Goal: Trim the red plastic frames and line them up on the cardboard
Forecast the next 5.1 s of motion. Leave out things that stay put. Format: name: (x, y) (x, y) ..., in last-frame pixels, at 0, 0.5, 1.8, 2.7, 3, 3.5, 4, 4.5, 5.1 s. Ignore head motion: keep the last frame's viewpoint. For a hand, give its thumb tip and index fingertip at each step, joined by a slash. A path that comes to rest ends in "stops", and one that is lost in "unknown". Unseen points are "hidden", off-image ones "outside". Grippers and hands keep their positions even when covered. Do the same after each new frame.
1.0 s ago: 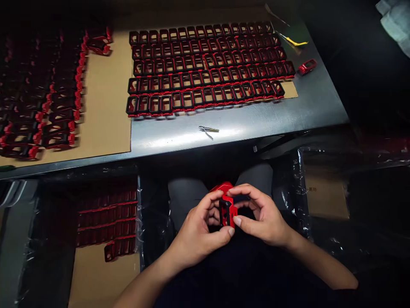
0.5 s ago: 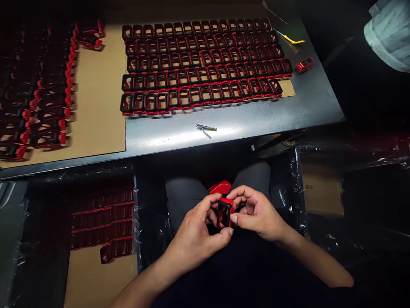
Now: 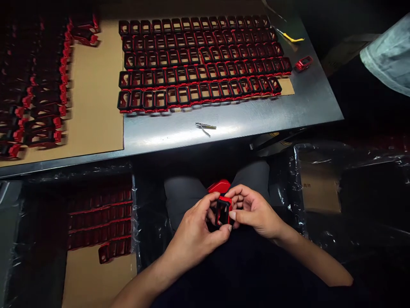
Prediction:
right hand: (227, 216)/(225, 199) (227, 219)/(224, 199) (223, 217)/(219, 197) (225, 207)/(225, 209) (223, 213)/(222, 209) (222, 217)/(222, 211) (223, 221)/(222, 213) (223, 219)/(222, 213) (221, 222)/(223, 214)

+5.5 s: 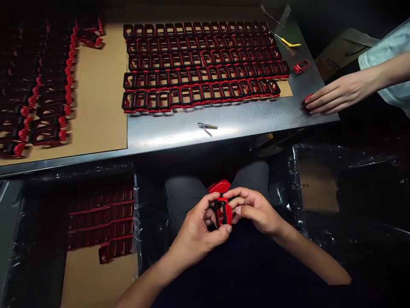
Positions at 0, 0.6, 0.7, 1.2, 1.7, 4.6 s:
red and black plastic frame: (222, 212) (230, 247) (223, 219) (222, 208) (223, 214) hidden
red and black plastic frame: hidden (308, 99) (308, 99) (308, 99) (308, 99) (358, 84)
red and black plastic frame: hidden (302, 103) (302, 103) (302, 103) (302, 103) (344, 90)
left hand: (229, 225)/(220, 198) (230, 298)/(223, 209) (230, 257)/(219, 193) (228, 224)/(221, 189) (225, 229)/(224, 195) (205, 183)/(201, 173)
right hand: (231, 214)/(222, 199) (241, 279)/(223, 218) (229, 245)/(217, 203) (223, 212)/(224, 199) (225, 214)/(228, 213) (300, 107)/(304, 101)

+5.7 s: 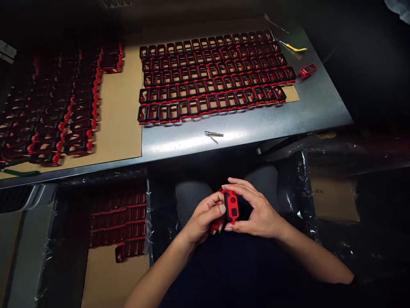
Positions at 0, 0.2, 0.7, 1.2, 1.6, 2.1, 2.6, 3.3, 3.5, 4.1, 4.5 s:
red and black plastic frame: (233, 206) (232, 209) (230, 212) (226, 207) (225, 207) (227, 210) (229, 208) (232, 219) (230, 215) (224, 214) (222, 219)
red and black plastic frame: (217, 222) (217, 220) (214, 214) (211, 213) (214, 218) (215, 221) (216, 221) (220, 229) (218, 223) (214, 222) (214, 229)
left hand: (226, 205)/(225, 209) (231, 219)/(233, 210) (230, 218)/(233, 208) (223, 216)/(224, 196) (233, 226)/(220, 189) (232, 225)/(224, 192) (227, 221)/(212, 193) (238, 232)/(211, 204) (239, 230)/(207, 188) (230, 228)/(217, 197) (226, 228)/(217, 206)
right hand: (224, 229)/(223, 188) (223, 233)/(222, 191) (240, 200)/(230, 211) (232, 214)/(231, 220) (234, 223)/(230, 220) (244, 213)/(236, 210) (224, 223)/(226, 212) (235, 216)/(224, 215) (235, 214)/(225, 218) (231, 212)/(225, 205) (228, 220)/(223, 220)

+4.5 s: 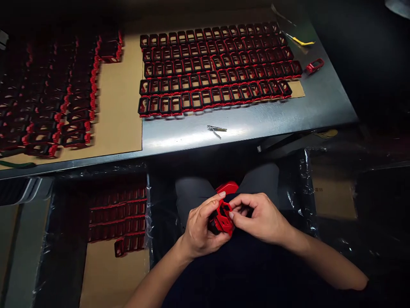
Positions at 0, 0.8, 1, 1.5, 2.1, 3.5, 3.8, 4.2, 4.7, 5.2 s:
red and black plastic frame: (225, 215) (217, 210) (213, 210) (232, 222) (235, 221) (215, 226) (215, 223) (222, 219) (228, 214) (237, 205)
red and black plastic frame: (217, 224) (207, 219) (203, 221) (217, 229) (219, 230) (202, 235) (203, 232) (211, 227) (217, 224) (214, 219)
metal nail clipper: (217, 130) (217, 130) (217, 130) (244, 227) (248, 226) (228, 133) (224, 126) stops
left hand: (229, 224)/(221, 202) (225, 227)/(209, 190) (221, 227)/(202, 193) (230, 235)/(228, 203) (229, 232)/(230, 201) (226, 244)/(203, 211) (225, 240)/(203, 209) (229, 233)/(214, 206) (238, 233)/(224, 199) (227, 225)/(224, 199)
right hand: (231, 216)/(226, 216) (227, 180)/(225, 175) (217, 141)/(222, 122) (249, 240)/(247, 234) (246, 239)/(246, 235) (225, 136)/(230, 132) (231, 161)/(229, 162) (228, 223)/(222, 216) (237, 225)/(221, 215) (240, 215)/(233, 200)

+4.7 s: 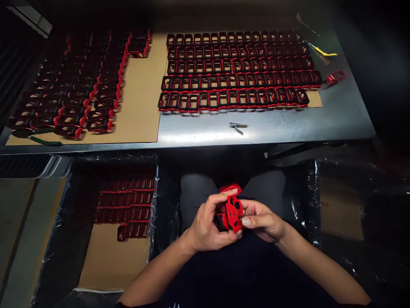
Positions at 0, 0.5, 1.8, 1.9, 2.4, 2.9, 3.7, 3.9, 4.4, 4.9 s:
red and black plastic frame: (234, 213) (243, 206) (239, 210) (238, 211) (233, 205) (128, 218) (115, 235) (116, 231) stops
red and black plastic frame: (222, 221) (220, 216) (222, 210) (222, 209) (214, 211) hidden hidden hidden (233, 202) (239, 205)
left hand: (241, 233)/(232, 197) (232, 223)/(231, 198) (234, 211)/(233, 196) (233, 210)/(233, 196) (229, 216)/(226, 194) (134, 217)/(127, 210) (116, 232)/(116, 232) (112, 225)/(118, 225) (231, 184)/(235, 191) (239, 217)/(243, 196)
right hand: (242, 224)/(226, 214) (245, 216)/(241, 200) (238, 218)/(239, 204) (237, 218)/(238, 204) (238, 214)/(238, 200) (212, 213)/(203, 193) (221, 207)/(217, 202) (223, 206)/(220, 201) (231, 214)/(229, 184) (240, 217)/(234, 186)

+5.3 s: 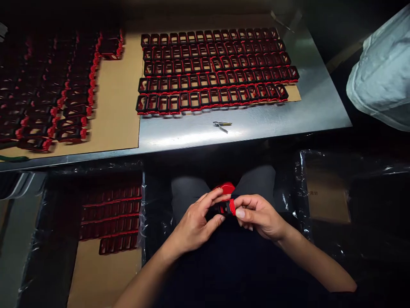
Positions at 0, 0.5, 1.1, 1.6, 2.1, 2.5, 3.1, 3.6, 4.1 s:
red and black plastic frame: (226, 207) (224, 208) (223, 209) (223, 209) (226, 209) (228, 211) (226, 211) (227, 208) (227, 218)
left hand: (224, 216)/(225, 189) (232, 231)/(219, 188) (229, 226)/(220, 189) (227, 226)/(224, 189) (226, 223)/(227, 190) (226, 224)/(227, 190) (225, 225)/(211, 185) (222, 217)/(215, 205) (232, 232)/(209, 204)
right hand: (234, 211)/(229, 215) (228, 226)/(226, 228) (224, 224)/(224, 227) (226, 221)/(225, 225) (229, 218)/(226, 224) (236, 202)/(230, 200) (226, 214)/(223, 204) (223, 220)/(224, 207) (234, 219)/(226, 208)

